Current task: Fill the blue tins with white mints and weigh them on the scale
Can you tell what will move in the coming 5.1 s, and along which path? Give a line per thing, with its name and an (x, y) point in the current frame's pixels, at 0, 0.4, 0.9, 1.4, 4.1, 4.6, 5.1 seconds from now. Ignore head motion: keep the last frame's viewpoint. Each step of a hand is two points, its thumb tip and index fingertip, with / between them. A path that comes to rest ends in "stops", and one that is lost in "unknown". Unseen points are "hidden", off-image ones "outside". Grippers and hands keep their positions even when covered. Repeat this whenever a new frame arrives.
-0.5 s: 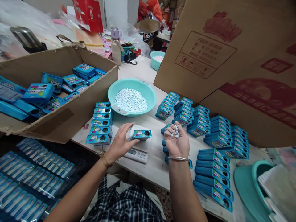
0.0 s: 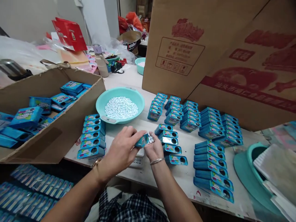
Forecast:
blue mint tin: (142, 141) (145, 138) (137, 137) (130, 142) hidden hidden hidden
handful of white mints: (150, 139) (147, 138) (153, 138) (164, 136) (177, 182) outside hidden
left hand: (138, 144)/(145, 133) (140, 141)/(151, 130) (137, 140)/(136, 132) (108, 144)/(105, 132) (173, 122)/(175, 127) (193, 181)/(185, 155) (230, 203)/(202, 158)
right hand: (151, 134)/(151, 133) (148, 133)/(148, 133) (155, 132)/(155, 132) (164, 127)/(163, 129) (175, 172)/(173, 172) (244, 218)/(235, 216) (235, 172)/(231, 176)

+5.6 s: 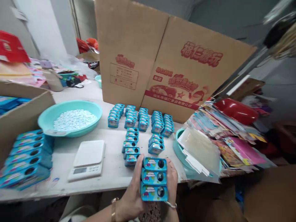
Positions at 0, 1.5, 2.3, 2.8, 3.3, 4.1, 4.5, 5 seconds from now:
blue mint tin: (155, 164) (88, 147) (88, 147) (92, 146) (90, 145) (89, 146) (79, 144) (79, 144)
blue mint tin: (154, 178) (112, 170) (100, 161) stops
blue mint tin: (154, 193) (114, 179) (100, 168) stops
handful of white mints: hidden hidden (109, 139) (99, 132) (94, 134) hidden hidden hidden
left hand: (150, 199)/(136, 156) (121, 182)/(109, 168) (74, 156)/(57, 137) (93, 146)/(93, 140) (92, 146)/(93, 139) (93, 147)/(93, 140) (62, 146)/(59, 136) (64, 150)/(67, 141)
right hand: (164, 159)/(162, 162) (124, 154)/(123, 155) (110, 131)/(110, 131) (100, 124)/(100, 126) (97, 125)/(96, 127) (96, 125)/(95, 127) (111, 123)/(111, 123) (116, 126)/(116, 126)

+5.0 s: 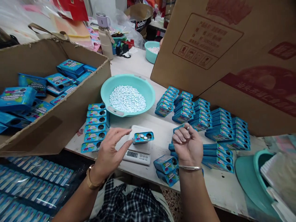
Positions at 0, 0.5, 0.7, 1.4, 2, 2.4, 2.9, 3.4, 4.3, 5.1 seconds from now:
blue mint tin: (143, 138) (149, 136) (150, 136) (144, 138) (144, 138) (144, 138) (144, 138) (144, 138) (253, 211) (225, 187)
left hand: (130, 141)/(133, 131) (147, 138)/(148, 137) (149, 136)/(150, 135) (122, 151)/(120, 144) (122, 149)/(122, 140) (139, 137)/(139, 137) (138, 126)/(139, 122) (119, 150)/(115, 138) (244, 212)/(248, 205) (169, 176)/(175, 164)
right hand: (188, 126)/(188, 126) (168, 120)/(165, 121) (164, 121)/(160, 122) (175, 123)/(173, 124) (162, 130)/(161, 129) (168, 133)/(164, 130) (186, 141)/(182, 139) (170, 118)/(165, 115) outside/(272, 216) (240, 196)/(227, 188)

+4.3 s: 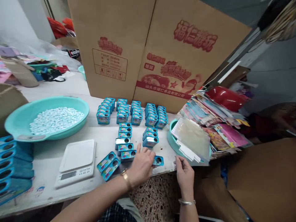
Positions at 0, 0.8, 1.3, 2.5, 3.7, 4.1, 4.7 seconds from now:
blue mint tin: (156, 161) (152, 156) stops
blue mint tin: (106, 162) (106, 162) (108, 162) (104, 164) (75, 151) stops
blue mint tin: (111, 170) (111, 169) (113, 169) (107, 173) (64, 166) (13, 211) (39, 169)
blue mint tin: (150, 141) (150, 141) (148, 143) (103, 142) (103, 140) stops
stack of blue mint tins: (151, 133) (151, 133) (147, 134) (102, 134) (104, 130) stops
left hand: (154, 165)/(155, 159) (108, 175)/(107, 160) (105, 178)/(112, 167) (105, 178)/(88, 166) (66, 170)/(59, 151) (32, 204)/(23, 191) (49, 168)/(39, 163)
right hand: (177, 158)/(175, 158) (141, 155)/(138, 155) (145, 140)/(146, 125) (102, 146)/(92, 127) (35, 132)/(43, 123) (47, 129)/(50, 129) unknown

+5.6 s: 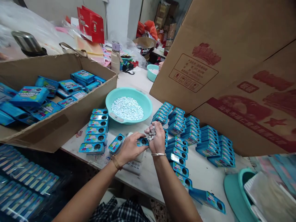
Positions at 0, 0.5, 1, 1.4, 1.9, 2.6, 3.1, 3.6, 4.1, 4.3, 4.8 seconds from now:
blue mint tin: (142, 142) (142, 142) (139, 143) (139, 143) (142, 145) (161, 158) (150, 147) (140, 146) (140, 146) (140, 146) (145, 146)
handful of white mints: (152, 131) (152, 132) (176, 137) (176, 139) (164, 147) (160, 154) (160, 156) (173, 160) (169, 157) (169, 157) (205, 176)
left hand: (148, 146)/(148, 138) (147, 146)/(148, 138) (112, 134)/(110, 128) (130, 139)/(130, 131) (139, 147)/(143, 141) (154, 155)/(161, 155) (149, 150)/(153, 144) (124, 135)/(117, 114) (120, 138)/(117, 125) (125, 140)/(125, 127) (145, 149)/(148, 144)
right hand: (157, 122)/(154, 125) (155, 123)/(153, 126) (178, 131)/(177, 133) (179, 134)/(178, 136) (170, 138)/(169, 141) (163, 147)/(163, 148) (165, 149)/(165, 150) (173, 152)/(174, 155) (170, 149)/(169, 151) (170, 148)/(169, 151) (209, 170)/(207, 174)

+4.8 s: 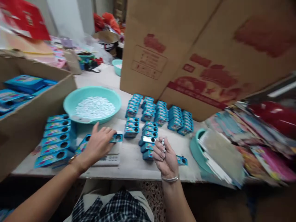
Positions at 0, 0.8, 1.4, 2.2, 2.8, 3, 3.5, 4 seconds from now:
blue mint tin: (116, 138) (180, 151) stops
blue mint tin: (132, 133) (132, 133) (126, 133) (115, 135) (107, 131) (107, 131) (111, 131) (119, 138)
handful of white mints: (163, 144) (208, 191) (193, 169) (163, 147) (140, 137) (136, 134) (128, 122) (132, 141)
left hand: (115, 141)/(118, 135) (186, 163)/(186, 160) (148, 143)/(146, 126) (112, 137)/(112, 123) (81, 137)/(62, 116) (88, 136)/(78, 118) (113, 136)/(112, 121) (113, 139)/(122, 132)
right hand: (165, 139)/(164, 142) (209, 186)/(208, 188) (192, 164)/(193, 167) (162, 142)/(163, 144) (140, 128)/(141, 131) (136, 125)/(137, 127) (130, 114)/(128, 116) (135, 132)/(134, 133)

